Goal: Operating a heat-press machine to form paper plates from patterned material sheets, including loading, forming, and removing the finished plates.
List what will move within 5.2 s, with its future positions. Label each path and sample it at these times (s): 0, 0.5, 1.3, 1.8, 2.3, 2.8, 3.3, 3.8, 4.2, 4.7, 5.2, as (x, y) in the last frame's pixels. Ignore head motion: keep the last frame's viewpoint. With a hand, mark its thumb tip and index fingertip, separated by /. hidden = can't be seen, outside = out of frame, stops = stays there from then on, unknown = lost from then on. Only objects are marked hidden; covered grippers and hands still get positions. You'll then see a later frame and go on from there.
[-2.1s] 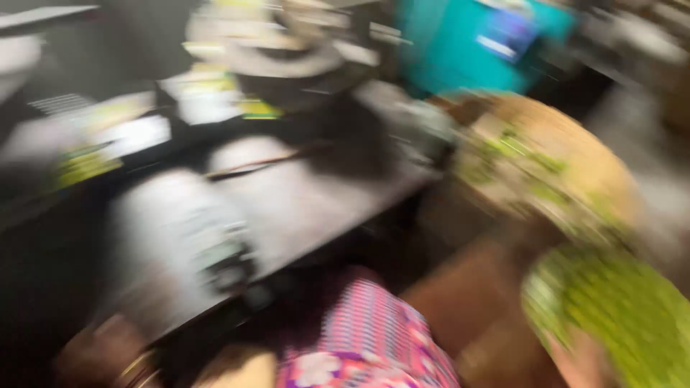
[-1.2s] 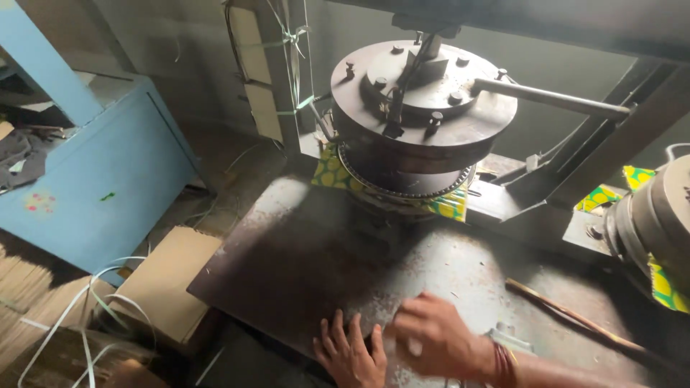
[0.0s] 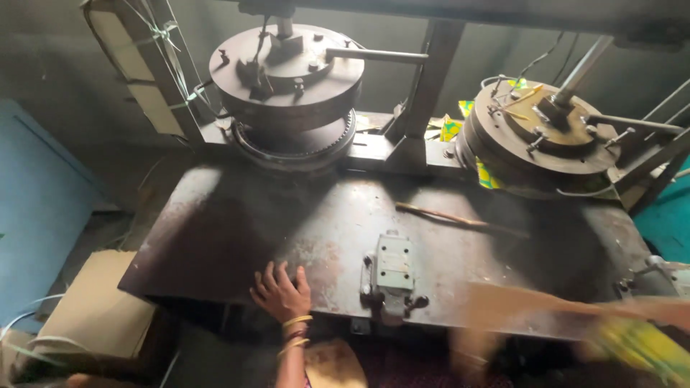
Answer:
green and yellow patterned sheet: hidden outside outside outside (215, 351) (293, 141) (287, 137) (284, 138) (285, 138) (288, 147) (288, 147)
black-handled valve lever: (416, 304) (416, 304) (416, 304) (416, 304) (416, 304) (416, 304) (416, 304) (416, 304) (416, 304) (416, 304) (413, 325)
left hand: (298, 270)/(282, 265) outside outside unknown
right hand: (604, 380)/(567, 354) (492, 342)/(473, 320) outside outside (353, 317)/(341, 289) (354, 151)/(358, 142) (347, 143)/(358, 129) (348, 142)/(358, 125) (349, 143)/(359, 124) (404, 192)/(393, 187) (407, 322)/(406, 336)

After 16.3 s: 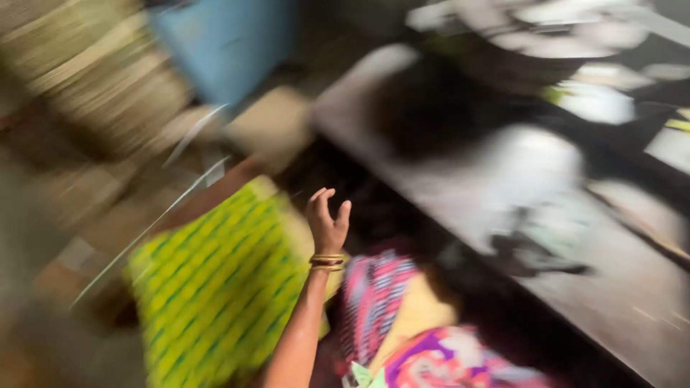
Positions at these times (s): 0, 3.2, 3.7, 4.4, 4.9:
green and yellow patterned sheet: (221, 291) outside outside outside outside

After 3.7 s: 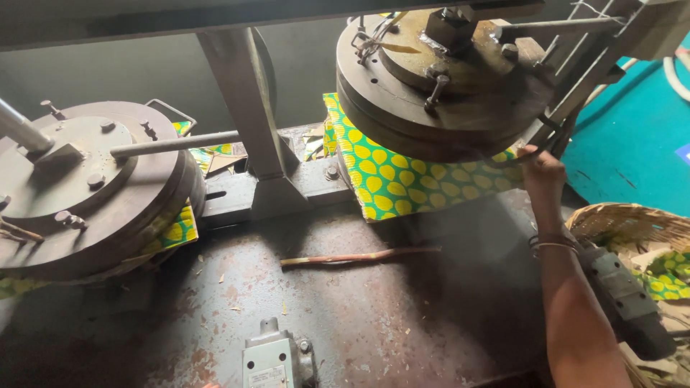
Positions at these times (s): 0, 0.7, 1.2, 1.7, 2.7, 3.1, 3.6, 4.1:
green and yellow patterned sheet: (426, 172) (406, 159) stops
right hand: (524, 150)/(522, 151) outside outside outside outside outside outside outside

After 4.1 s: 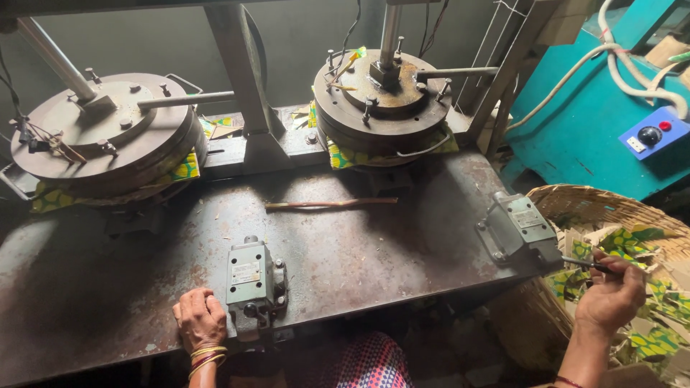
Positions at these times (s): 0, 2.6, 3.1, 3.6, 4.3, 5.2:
right hand: (630, 273)/(613, 272) (214, 251)/(225, 248) (209, 253)/(222, 253) (211, 259)/(223, 256) (182, 346)/(180, 334) (177, 352)/(176, 341)

